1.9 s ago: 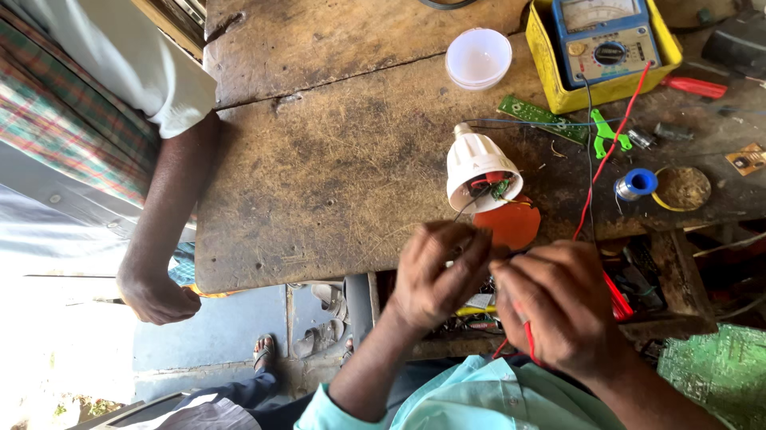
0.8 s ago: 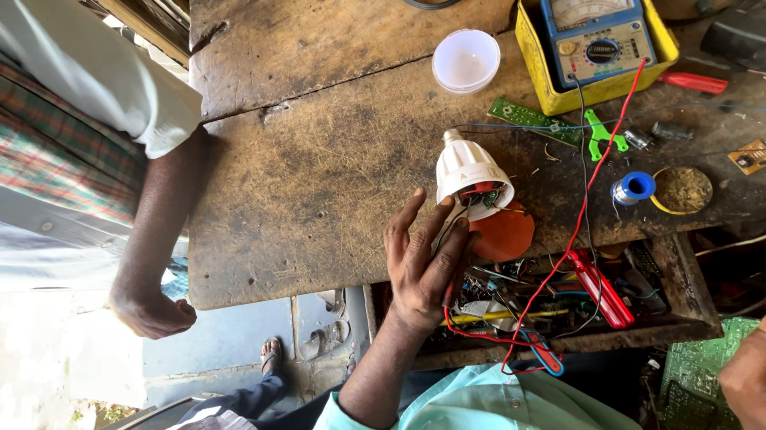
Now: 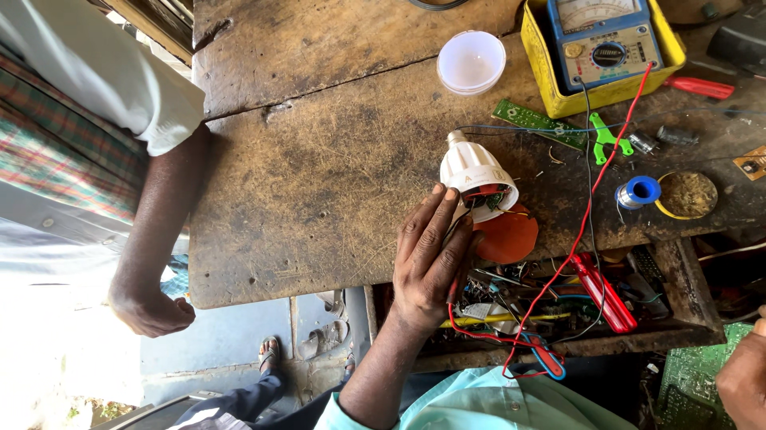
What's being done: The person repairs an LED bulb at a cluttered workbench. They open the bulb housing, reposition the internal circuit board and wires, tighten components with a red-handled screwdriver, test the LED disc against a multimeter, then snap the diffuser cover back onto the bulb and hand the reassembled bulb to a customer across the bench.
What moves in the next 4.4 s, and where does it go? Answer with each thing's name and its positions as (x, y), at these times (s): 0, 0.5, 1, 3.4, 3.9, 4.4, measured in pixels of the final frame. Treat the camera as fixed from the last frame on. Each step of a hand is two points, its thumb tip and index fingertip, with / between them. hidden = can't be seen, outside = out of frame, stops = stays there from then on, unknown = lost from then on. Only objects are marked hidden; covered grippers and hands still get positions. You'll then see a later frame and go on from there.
red multimeter probe: (455, 285) (416, 299) (407, 285) (452, 285) (446, 288) (428, 295)
left hand: (479, 238)/(469, 217) (438, 240)/(438, 213) (430, 235)/(425, 218) (469, 235)/(465, 214) (464, 234)/(460, 216) (447, 234)/(445, 212)
right hand: (733, 314)/(740, 308) outside outside unknown

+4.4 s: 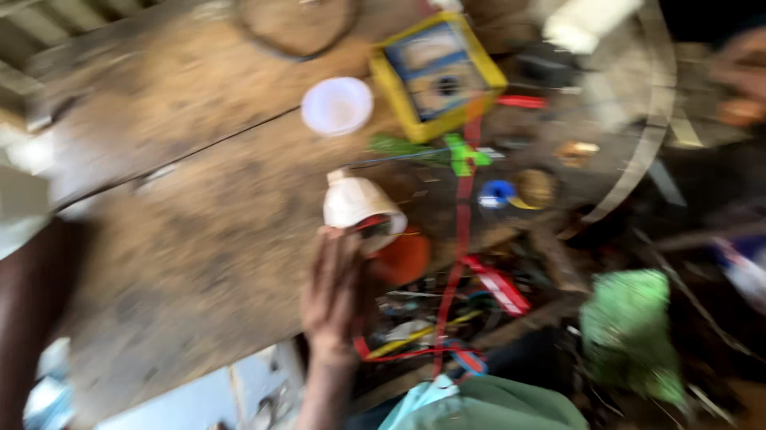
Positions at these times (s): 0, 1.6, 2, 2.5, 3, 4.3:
white LED bulb housing: (361, 209) (361, 209) (361, 209) (361, 209) (360, 213) (353, 183)
round LED disc with orange back: (401, 257) (401, 257) (401, 257) (401, 257) (395, 260) (397, 214)
red multimeter probe: (359, 328) (455, 346) hidden hidden hidden hidden
left hand: (365, 263)/(357, 243) (455, 312)/(409, 289) (505, 354)/(485, 293) (398, 245)/(370, 147) (387, 210)/(409, 153) (372, 160)/(395, 129)
right hand: (694, 77)/(701, 66) (629, 277)/(616, 218) (573, 333)/(563, 315) (578, 275)/(596, 249) (578, 289)/(591, 268) (653, 183)/(662, 168)

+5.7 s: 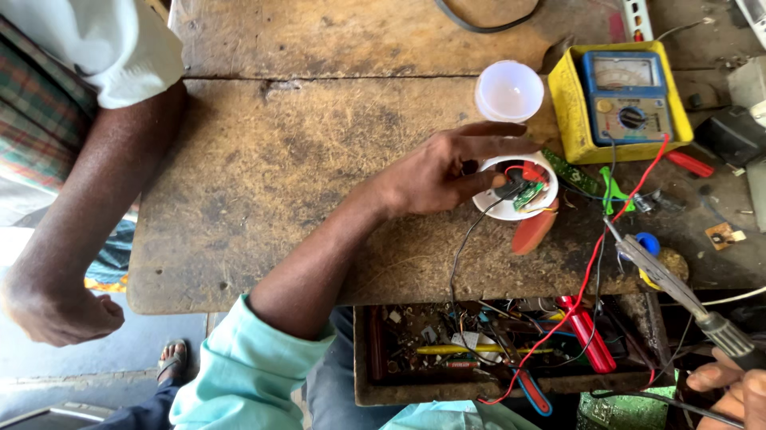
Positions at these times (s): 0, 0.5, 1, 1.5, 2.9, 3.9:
white LED bulb housing: (515, 184) (524, 172) (525, 168) (534, 171) stops
round LED disc with orange back: (535, 227) (523, 214) (528, 224) (516, 211) (515, 218) (514, 218)
soldering iron: (706, 319) (691, 317) (695, 319) (659, 308) (620, 274) (600, 279)
left hand: (507, 181)/(545, 141) (494, 185)/(525, 160) (505, 203)/(522, 141) (495, 201)/(528, 175) (507, 193)/(524, 151) (504, 194)/(517, 158)
right hand: (760, 364)/(726, 357) (744, 385)/(737, 368) (743, 389)/(739, 374) (702, 369)/(699, 364) (633, 316)/(664, 301) (616, 324)/(624, 313)

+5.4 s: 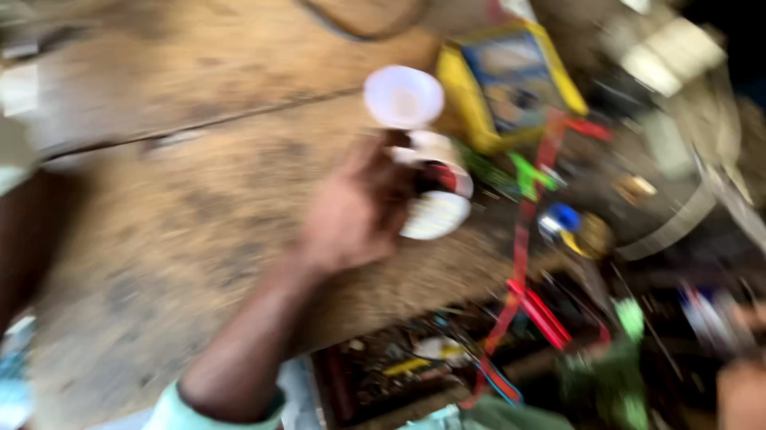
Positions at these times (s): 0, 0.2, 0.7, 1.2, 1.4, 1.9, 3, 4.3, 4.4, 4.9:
white LED bulb housing: (433, 171) (413, 175) (418, 176) (439, 172) (443, 170) (446, 171) (449, 181) (450, 199) stops
round LED disc with orange back: (433, 215) (422, 233) (432, 230) (432, 230) (434, 229) (479, 197) (484, 215) (506, 196) (507, 192) (497, 172)
soldering iron: (744, 217) outside hidden hidden hidden hidden hidden hidden hidden hidden
left hand: (403, 204)/(411, 175) (376, 202)/(369, 198) (324, 174)/(322, 172) (424, 199)/(425, 139) (426, 192)/(445, 144) (411, 175)/(439, 126) (418, 169)/(417, 135) (423, 196)/(442, 175) (421, 196)/(440, 175) (424, 195)/(437, 179)
right hand: (746, 321)/(751, 312) outside unknown

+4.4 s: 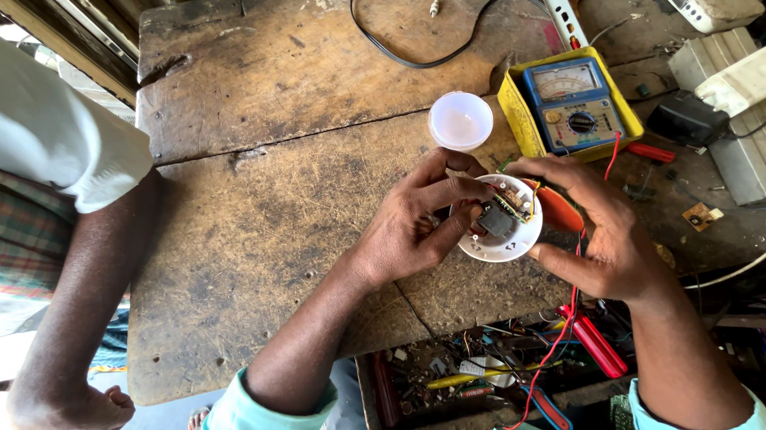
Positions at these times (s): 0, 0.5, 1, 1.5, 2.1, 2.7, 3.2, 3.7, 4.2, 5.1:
white LED bulb housing: (499, 217) (501, 217) (495, 229) (485, 247) (505, 250) (498, 243) (492, 248) (498, 236) (504, 224) (502, 220)
round LED disc with orange back: (560, 214) (551, 194) (556, 211) (541, 227) (558, 227) (553, 223) (544, 232) (547, 219) (554, 209) (550, 200)
left hand: (470, 214)/(489, 194) (472, 213)/(486, 198) (467, 227)/(487, 206) (451, 240)/(484, 214) (454, 252)/(492, 179) (452, 239)/(476, 193) (448, 236)/(482, 199) (457, 233)/(486, 215) (470, 227)/(490, 208) (478, 211)/(490, 192)
right hand: (538, 249)/(531, 167) (516, 261)/(555, 207) (505, 272)/(538, 221) (493, 286)/(533, 254) (514, 283)/(555, 253) (513, 278)/(547, 247) (505, 282)/(536, 254) (513, 273)/(544, 241) (521, 264)/(549, 228) (502, 212)/(510, 190)

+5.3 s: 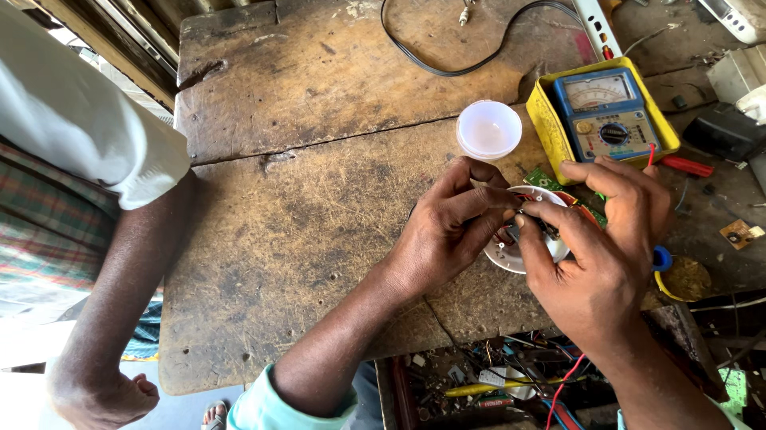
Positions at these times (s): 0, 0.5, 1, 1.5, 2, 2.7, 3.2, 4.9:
white LED bulb housing: (527, 228) (524, 228) (525, 224) (515, 226) (514, 231) (514, 230) (464, 231) (543, 219)
round LED disc with orange back: (579, 209) (576, 209) (579, 208) (559, 205) (553, 205) (561, 211) (513, 210) (596, 195)
soldering iron: hidden hidden hidden hidden hidden hidden outside (761, 219)
left hand: (505, 221)/(515, 202) (505, 219)/(516, 200) (502, 216)/(511, 198) (494, 225)/(503, 207) (494, 234)/(498, 214) (492, 241)/(500, 209) (445, 225)/(452, 213) (523, 226)/(532, 202)
right hand: (529, 222)/(536, 206) (528, 218)/(534, 204) (518, 266)/(572, 207) (509, 269)/(554, 210) (515, 275)/(553, 212) (518, 278)/(560, 213) outside outside

